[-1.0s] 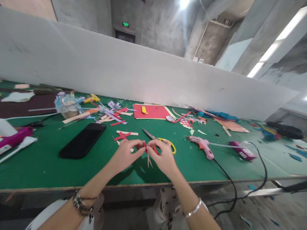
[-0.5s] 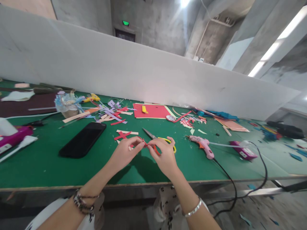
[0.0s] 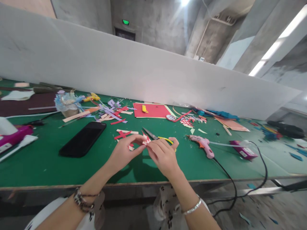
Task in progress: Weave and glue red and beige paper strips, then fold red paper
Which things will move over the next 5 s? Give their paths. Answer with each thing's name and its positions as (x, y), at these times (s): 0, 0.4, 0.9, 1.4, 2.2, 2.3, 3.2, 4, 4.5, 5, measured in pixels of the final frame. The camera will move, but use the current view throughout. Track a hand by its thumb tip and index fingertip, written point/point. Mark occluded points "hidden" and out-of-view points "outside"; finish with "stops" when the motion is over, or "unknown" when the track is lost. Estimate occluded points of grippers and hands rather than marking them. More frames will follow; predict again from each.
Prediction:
red and beige woven paper fish: (146, 141) (146, 139) (146, 144) (145, 146) (146, 145) (146, 145) (152, 141) (159, 142) (155, 143) (152, 144)
left hand: (146, 145)/(145, 142) (145, 144)/(147, 143) (145, 143)/(147, 142) (143, 143)/(143, 147) (145, 145)/(143, 149) (145, 144)/(143, 148) (143, 143)/(143, 142) (144, 150)/(145, 145) (145, 147)/(145, 153) (143, 147)/(139, 157)
right hand: (149, 146)/(148, 147) (149, 146)/(148, 146) (149, 145)/(147, 145) (148, 146)/(146, 150) (151, 143)/(148, 143) (150, 143)/(149, 141) (156, 140)/(155, 146) (164, 140)/(163, 144) (159, 140)/(159, 145) (155, 143)/(155, 147)

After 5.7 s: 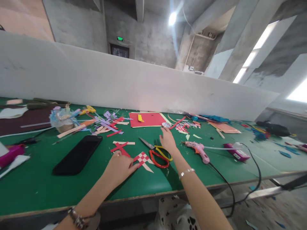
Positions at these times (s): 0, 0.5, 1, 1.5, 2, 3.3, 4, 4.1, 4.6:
red and beige woven paper fish: (142, 158) (141, 158) (141, 158) (143, 160) (142, 160) (140, 171) stops
small round box of googly eyes: (166, 125) (163, 126) (153, 133) stops
left hand: (139, 164)/(129, 172) (136, 163)/(131, 172) (138, 160)/(132, 167) (141, 164)/(137, 160) (141, 164)/(138, 159) (146, 163)/(146, 163) (145, 160)/(148, 162) (146, 160)/(148, 163) (145, 161)/(146, 164)
right hand: (162, 136)/(160, 129) (159, 131)/(161, 128) (156, 132)/(156, 131) (152, 133)/(153, 131) (152, 128)/(153, 126) (147, 163)/(142, 163) (147, 163)/(143, 162) (148, 163)/(143, 161) (151, 162)/(147, 160)

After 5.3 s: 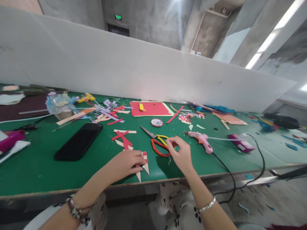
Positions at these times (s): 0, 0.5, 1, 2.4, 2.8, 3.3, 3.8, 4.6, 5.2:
pink hot glue gun: (201, 139) (201, 139) (200, 136) (170, 135) (172, 135) stops
left hand: (143, 168)/(145, 167) (146, 164)/(142, 168) (134, 148)/(133, 151) (141, 155)/(142, 157) (140, 157)/(141, 158) (139, 154)/(138, 157) (140, 154)/(137, 157) (138, 154)/(138, 158) (142, 154)/(143, 159)
right hand: (169, 142)/(166, 144) (209, 145)/(214, 143) (206, 144)/(208, 144) (174, 147)/(179, 142) stops

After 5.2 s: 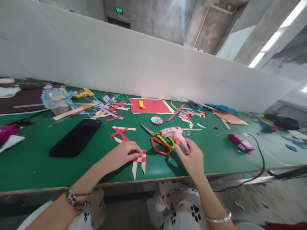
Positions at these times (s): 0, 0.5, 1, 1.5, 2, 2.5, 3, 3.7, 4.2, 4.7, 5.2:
tiny googly eye: hidden hidden hidden hidden hidden hidden hidden (134, 134) (139, 137) (141, 138) (143, 137)
left hand: (142, 152)/(142, 157) (139, 151)/(138, 155) (142, 152)/(142, 156) (141, 158)/(144, 156) (141, 153)/(141, 157) (140, 154)/(139, 157) (142, 156)/(142, 158) (135, 132)/(134, 135) (137, 136)/(138, 135) (138, 137)/(140, 136) (141, 140)/(143, 138)

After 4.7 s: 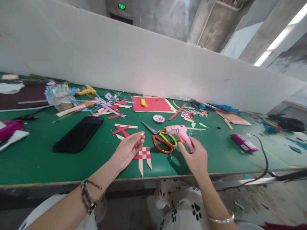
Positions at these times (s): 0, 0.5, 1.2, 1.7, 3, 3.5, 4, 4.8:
pink hot glue gun: (179, 131) (180, 129) (177, 130) (177, 130) (176, 130) (177, 130) (177, 130) (202, 127)
tiny googly eye: (143, 136) (146, 135) (147, 136) (148, 135) (149, 136) (148, 136) (148, 136) (148, 147)
left hand: (140, 135)/(142, 134) (143, 138)/(145, 136) (142, 138)/(146, 137) (142, 138)/(146, 136) (142, 138)/(147, 136) (142, 138)/(147, 136) (143, 139)/(148, 136) (146, 149)/(152, 148)
right hand: (180, 143)/(184, 138) (179, 143)/(186, 136) (178, 145)/(184, 135) (177, 145)/(184, 135) (177, 145)/(184, 135) (178, 145)/(184, 135) (177, 144)/(184, 135) (198, 140)/(205, 136)

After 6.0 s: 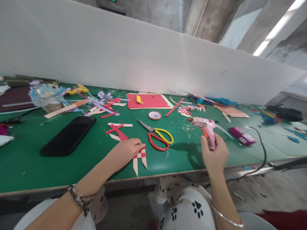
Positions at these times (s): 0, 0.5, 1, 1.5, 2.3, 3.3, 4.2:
pink hot glue gun: (206, 125) (206, 124) (205, 124) (206, 124) (203, 126) (218, 117) hidden
left hand: (139, 148)/(145, 149) (138, 148)/(142, 146) (136, 150)/(141, 150) (137, 150)/(143, 148) (138, 149)/(143, 148) (137, 150)/(140, 150) (139, 156)/(135, 149)
right hand: (203, 137)/(209, 134) (203, 137)/(208, 134) (202, 137)/(208, 134) (202, 137)/(208, 134) (200, 136)/(206, 135) (214, 128)/(225, 122) unknown

